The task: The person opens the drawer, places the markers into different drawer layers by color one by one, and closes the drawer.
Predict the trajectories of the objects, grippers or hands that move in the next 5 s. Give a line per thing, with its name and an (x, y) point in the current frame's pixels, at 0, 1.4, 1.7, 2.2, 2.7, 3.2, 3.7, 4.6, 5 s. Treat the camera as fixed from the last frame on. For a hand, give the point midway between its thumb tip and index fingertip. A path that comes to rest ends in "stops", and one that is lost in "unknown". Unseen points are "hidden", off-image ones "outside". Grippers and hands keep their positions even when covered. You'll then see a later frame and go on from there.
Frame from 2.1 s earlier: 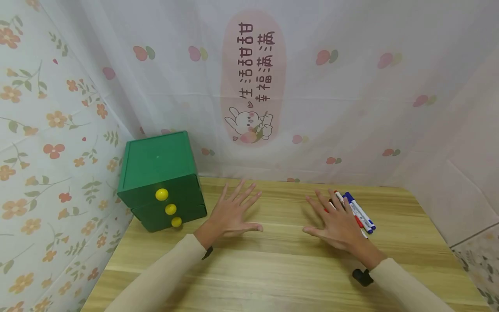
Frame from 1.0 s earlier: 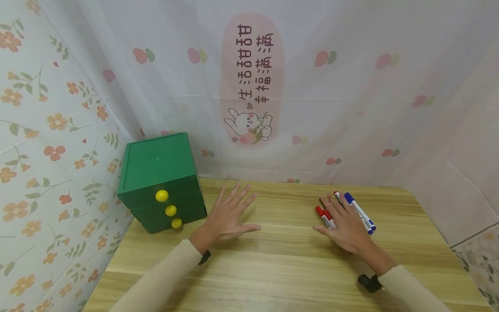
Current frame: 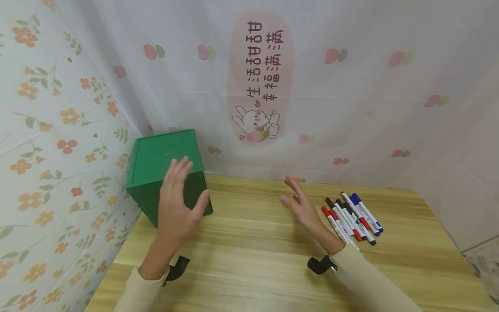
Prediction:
green three-drawer cabinet: (166, 174) (166, 174) (169, 177) (175, 182) (186, 187) (200, 190) (220, 191) (260, 187) (274, 185)
green top drawer with yellow knob: (165, 189) (165, 189) (169, 188) (175, 194) (188, 201) (202, 206) (221, 208) (260, 205) (274, 202)
left hand: (201, 177) (131, 184) (131, 184) (138, 189) (151, 198) (167, 199) (188, 198) (232, 190) (247, 187)
right hand: (287, 186) (209, 194) (209, 194) (215, 197) (226, 204) (240, 211) (259, 214) (295, 216) (309, 215)

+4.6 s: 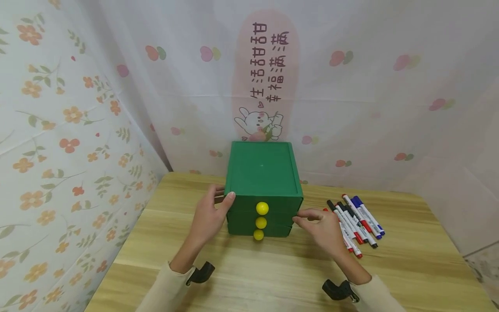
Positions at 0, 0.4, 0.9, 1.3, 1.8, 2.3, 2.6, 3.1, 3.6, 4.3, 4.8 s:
green three-drawer cabinet: (264, 188) (278, 186) (290, 184) stops
green top drawer with yellow knob: (263, 206) (277, 203) (289, 200) (290, 200) (290, 200) (290, 200) (290, 200) (290, 200) (289, 201) (290, 204) (290, 210)
left hand: (234, 191) (250, 188) (261, 184) (261, 185) (256, 199) (260, 206) (259, 206) (259, 206) (258, 203) stops
right hand: (298, 218) (311, 217) (321, 215) (324, 215) (324, 217) (300, 221) (293, 222) (291, 211) (292, 206) (293, 211) (294, 221)

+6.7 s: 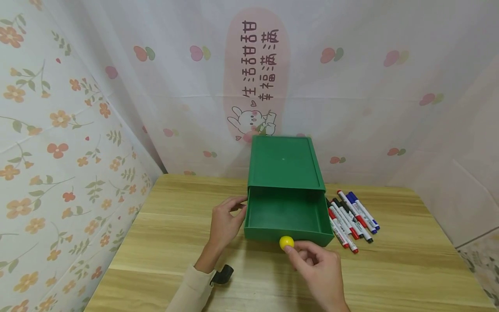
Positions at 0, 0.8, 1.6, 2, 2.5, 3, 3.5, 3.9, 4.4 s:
right hand: (290, 247) (295, 260) (348, 212) (337, 209) (341, 218) (349, 223) (352, 237) (354, 242) (354, 246)

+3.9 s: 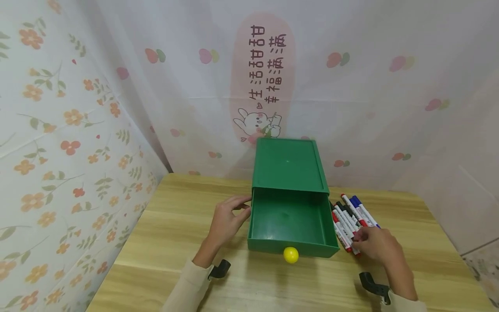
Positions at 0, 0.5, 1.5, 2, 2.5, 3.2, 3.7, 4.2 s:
red-capped white marker: (346, 234) (346, 234) (346, 234) (348, 229) (350, 218) (359, 208) (366, 207) (366, 208)
right hand: (357, 246) (357, 250) (359, 253) (363, 242) (367, 231) (379, 223) (388, 222) (390, 226)

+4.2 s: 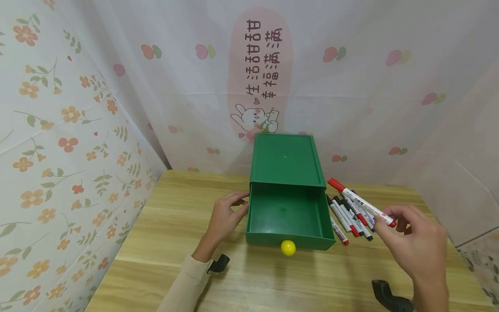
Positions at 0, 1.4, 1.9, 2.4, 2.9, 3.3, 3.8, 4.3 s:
red-capped white marker: (362, 202) (313, 204) (291, 208) (284, 211) (282, 213) (281, 213) (281, 213) (272, 220)
right hand: (386, 219) (337, 216) (310, 215) (304, 220) (301, 223) stops

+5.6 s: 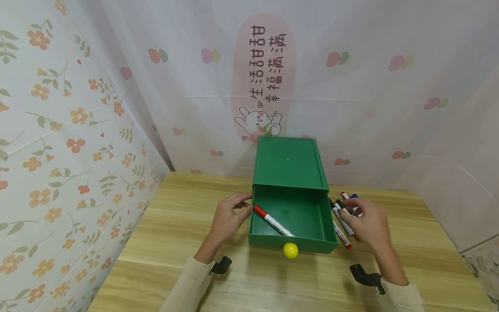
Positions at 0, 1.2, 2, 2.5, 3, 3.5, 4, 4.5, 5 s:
red-capped white marker: (338, 231) (338, 231) (339, 227) (341, 219) (348, 213) (352, 207) (357, 204) (361, 198) (334, 195)
left hand: (255, 202) (254, 202) (254, 201) (255, 201) (255, 201) (254, 201) (254, 198) (253, 186) (255, 182)
right hand: (346, 209) (340, 231) (339, 227) (346, 222) (355, 218) (361, 213) (366, 209) (371, 203) (342, 200)

